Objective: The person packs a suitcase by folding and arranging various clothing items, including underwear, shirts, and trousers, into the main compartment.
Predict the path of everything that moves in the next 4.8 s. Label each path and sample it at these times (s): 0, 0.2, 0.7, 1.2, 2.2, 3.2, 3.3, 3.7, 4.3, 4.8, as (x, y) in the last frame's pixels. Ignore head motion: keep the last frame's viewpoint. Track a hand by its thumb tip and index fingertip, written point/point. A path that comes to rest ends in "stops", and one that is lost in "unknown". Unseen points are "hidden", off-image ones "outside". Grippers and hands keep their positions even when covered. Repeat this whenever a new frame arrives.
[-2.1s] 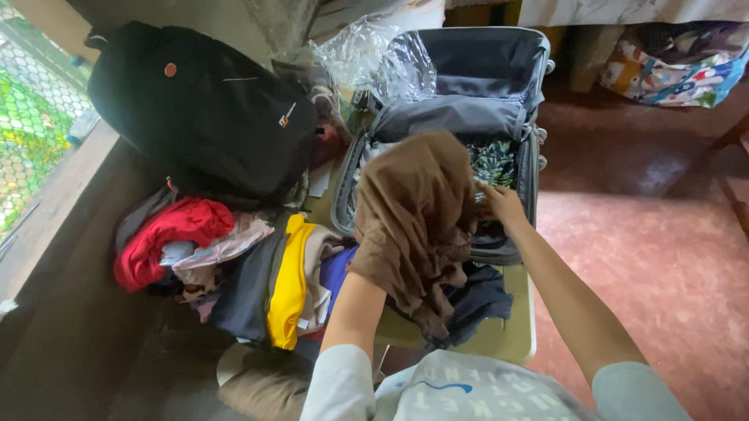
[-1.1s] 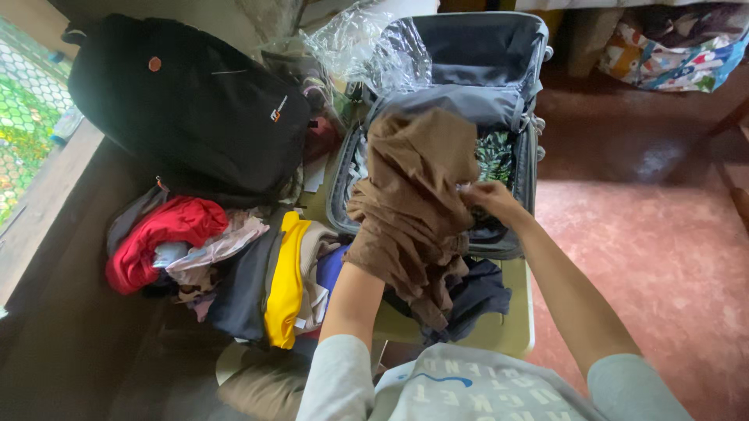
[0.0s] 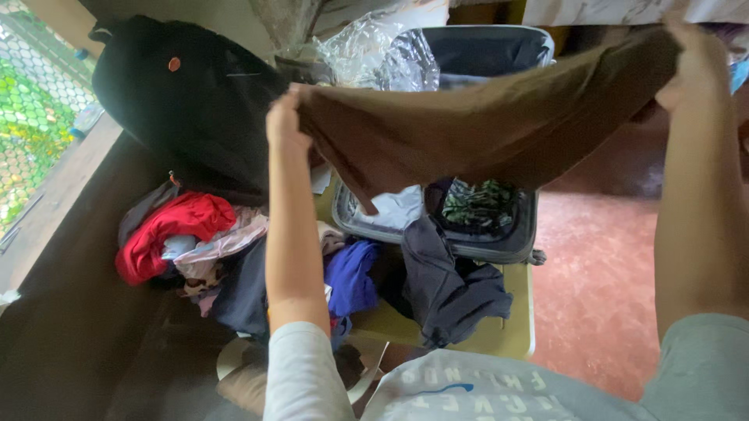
brown shirt: (480, 134) (474, 131) (465, 130) (452, 204) (433, 168) (443, 145) (441, 138) (439, 210) (430, 193) (393, 148)
left hand: (299, 86)/(301, 91) (288, 79)/(288, 80) (258, 88)/(272, 82) (441, 75)/(442, 56) (372, 157)/(361, 129) (387, 121)/(378, 109) (382, 108)/(366, 97) (392, 214)/(373, 190) (384, 194)/(389, 184) (369, 175)/(371, 161)
right hand: (672, 20)/(662, 23) (676, 29)/(668, 33) (718, 25)/(730, 15) (450, 49)/(445, 35) (508, 156)/(522, 139) (500, 106)/(497, 102) (501, 92)/(498, 90) (488, 213)/(504, 198) (483, 204)/(476, 192) (423, 200)/(426, 174)

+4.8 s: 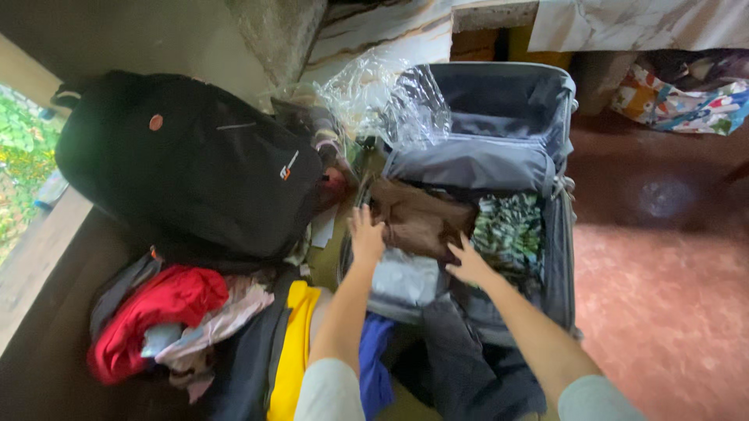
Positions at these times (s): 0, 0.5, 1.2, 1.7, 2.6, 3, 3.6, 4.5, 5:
brown shirt: (419, 219) (411, 184) (414, 256) stops
black and white garment: (252, 357) (252, 357) (252, 357) (252, 357) (285, 347) (454, 293) (467, 274) (437, 241) (479, 249)
left hand: (382, 231)/(384, 216) (418, 215)/(403, 195) (418, 277)/(411, 257) (352, 349)/(335, 330) (322, 352)/(322, 356) (435, 349)/(419, 332) (408, 233)/(417, 234) (337, 211)/(343, 201) (367, 285)/(362, 276)
right hand: (444, 262)/(447, 233) (421, 251)/(423, 223) (410, 274)/(407, 245) (392, 348)/(381, 318) (409, 320)/(389, 330) (512, 268)/(476, 265) (527, 273)/(546, 259) (564, 196)/(563, 178) (589, 205)/(568, 183)

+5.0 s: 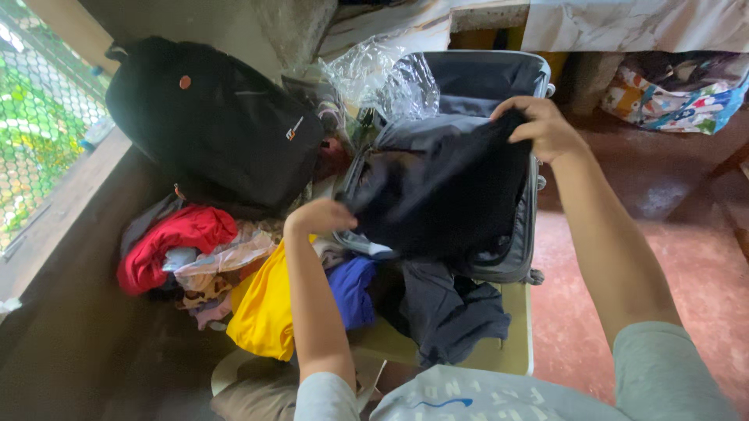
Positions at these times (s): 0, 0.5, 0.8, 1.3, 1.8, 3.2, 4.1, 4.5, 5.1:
black and white garment: (445, 193) (452, 206) (438, 190) (432, 150) (438, 152) (481, 152) (469, 169) (431, 154) (448, 144)
left hand: (354, 212)/(351, 208) (408, 192)/(408, 177) (380, 142)/(376, 132) (433, 106)/(425, 93) (418, 128)/(419, 68) (393, 179)/(396, 157) (442, 169)/(447, 161) (407, 127)/(416, 124) (487, 161)/(488, 147)
right hand: (511, 141)/(495, 123) (498, 163)/(483, 135) (499, 155)/(502, 138) (431, 161)/(420, 130) (441, 113)/(443, 93) (530, 41)/(516, 52) (476, 97)/(475, 90) (523, 158)/(517, 164) (443, 221)/(467, 196)

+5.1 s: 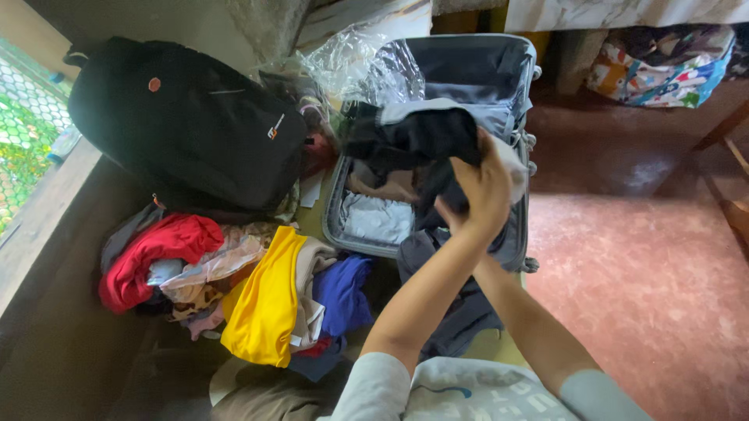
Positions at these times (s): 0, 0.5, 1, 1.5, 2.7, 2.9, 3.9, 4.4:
black and white garment: (439, 140) (470, 174) (444, 194) (381, 160) (395, 172) (396, 174) (392, 179) (392, 179)
yellow garment: (261, 301) (261, 301) (261, 301) (261, 301) (261, 301) (261, 301) (261, 301) (265, 323)
left hand: (481, 157)/(481, 142) (415, 212)/(414, 215) (413, 199)/(416, 196) (356, 157)/(359, 155) (397, 179)/(381, 163) (397, 182)/(384, 162) (388, 240)/(373, 222) (302, 316)/(265, 298)
right hand: (437, 220)/(460, 191) (489, 167)/(467, 154) (452, 185)/(441, 180) (471, 192)/(457, 189) (385, 209)/(398, 172) (382, 209)/(399, 175) (388, 254)/(382, 225) (356, 287)/(353, 277)

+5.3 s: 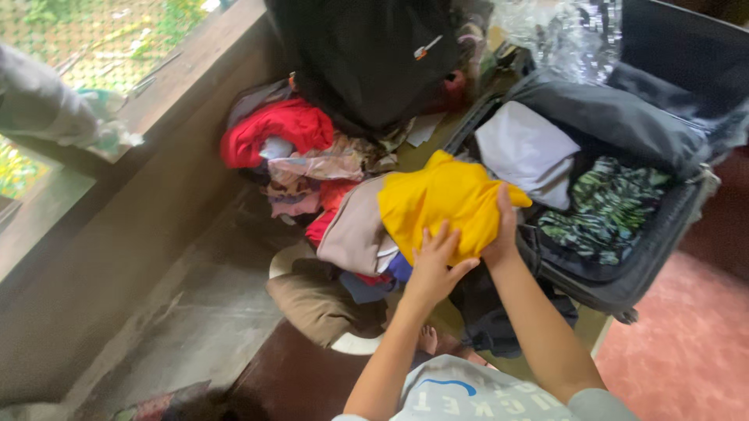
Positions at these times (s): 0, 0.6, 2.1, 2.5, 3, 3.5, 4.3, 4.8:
yellow garment: (445, 208) (529, 226) (488, 193) (490, 192) (498, 179) (489, 185) stops
beige ribbed garment: (355, 228) (355, 228) (355, 228) (355, 228) (355, 228) (364, 219) (399, 174) (514, 172)
left hand: (469, 257)/(449, 225) (509, 189)/(520, 186) (488, 183)/(480, 164) (486, 180)/(474, 161) (478, 190)/(460, 160) (365, 252)/(328, 233) (392, 186)/(386, 162) (465, 174)/(466, 156)
right hand: (502, 185)/(464, 176) (641, 188)/(591, 184) (468, 217)/(492, 188) (468, 216)/(493, 189) (465, 208)/(475, 187) (434, 224)/(433, 218) (436, 210)/(468, 161) (562, 181)/(551, 167)

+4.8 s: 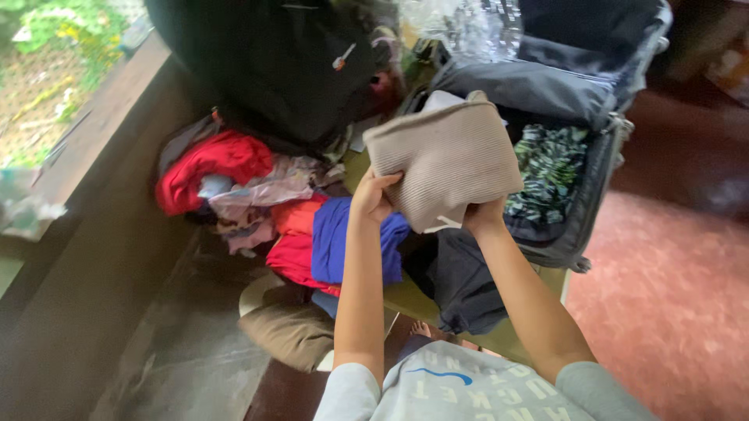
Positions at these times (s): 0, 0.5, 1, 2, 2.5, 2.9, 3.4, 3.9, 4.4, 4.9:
beige ribbed garment: (445, 161) (518, 173) (504, 207) (511, 215) stops
blue garment: (339, 240) (339, 240) (339, 240) (339, 240) (339, 240) (339, 240) (366, 247) (371, 229) (504, 169) (540, 149)
dark gray garment: (462, 281) (462, 281) (462, 281) (462, 281) (466, 273) (465, 281) (475, 291) stops
left hand: (400, 173)/(397, 156) (490, 160)/(483, 137) (485, 201)/(480, 183) (447, 214)/(447, 209) (462, 278)/(442, 245) (411, 256)/(409, 259) (345, 258)/(329, 261) (314, 233)/(328, 223) (468, 129)/(476, 138) (514, 147)/(503, 119)
right hand: (486, 160)/(476, 150) (523, 210)/(530, 194) (488, 226)/(510, 187) (505, 217)/(508, 221) (452, 259)/(457, 239) (464, 285)/(444, 264) (396, 255)/(401, 252) (403, 214)/(394, 213) (537, 183)/(528, 177) (551, 167)/(570, 153)

